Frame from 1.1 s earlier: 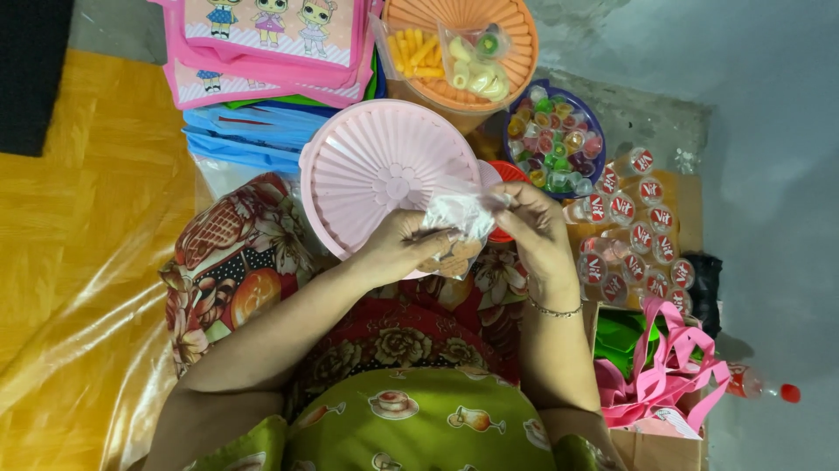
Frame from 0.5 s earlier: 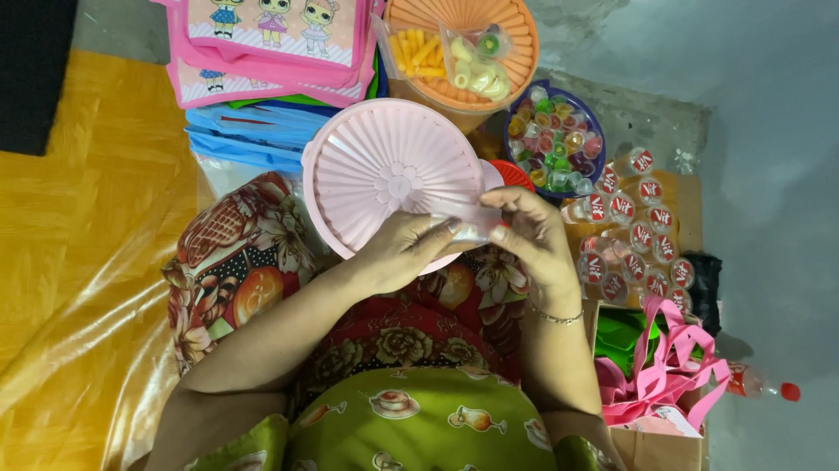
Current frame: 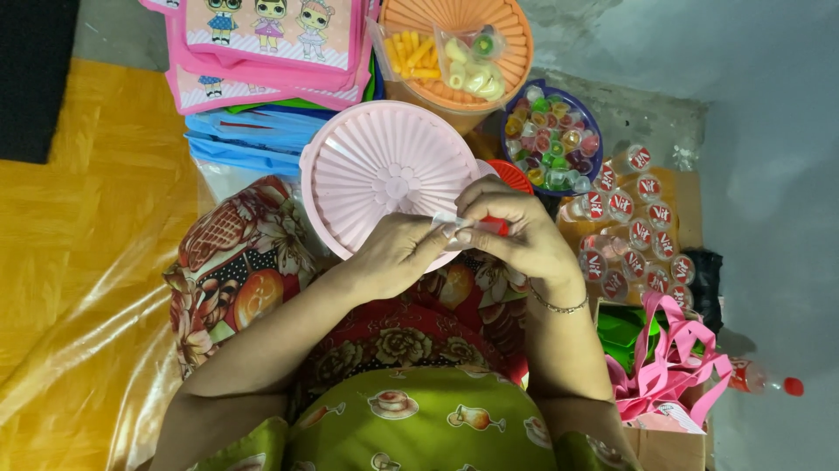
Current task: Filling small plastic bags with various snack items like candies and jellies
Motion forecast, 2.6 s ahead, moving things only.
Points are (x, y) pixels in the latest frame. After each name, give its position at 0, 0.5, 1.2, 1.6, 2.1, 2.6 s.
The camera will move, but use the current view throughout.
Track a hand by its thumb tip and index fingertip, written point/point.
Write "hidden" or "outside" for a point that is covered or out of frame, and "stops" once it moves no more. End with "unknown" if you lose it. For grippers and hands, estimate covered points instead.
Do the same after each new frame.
small clear plastic bag of brown snacks: (454, 232) (456, 229) (491, 186) (564, 69) (522, 33) (492, 14)
left hand: (455, 218)/(435, 259) (442, 211)/(424, 247) (446, 207)/(448, 174) (428, 197)/(439, 178) (431, 191)/(441, 179) (433, 200)/(441, 183)
right hand: (454, 237)/(460, 233) (481, 229)/(487, 233) (526, 180)/(528, 180) (601, 69)/(600, 83) (528, 42)/(529, 50) (453, 78)/(482, 43)

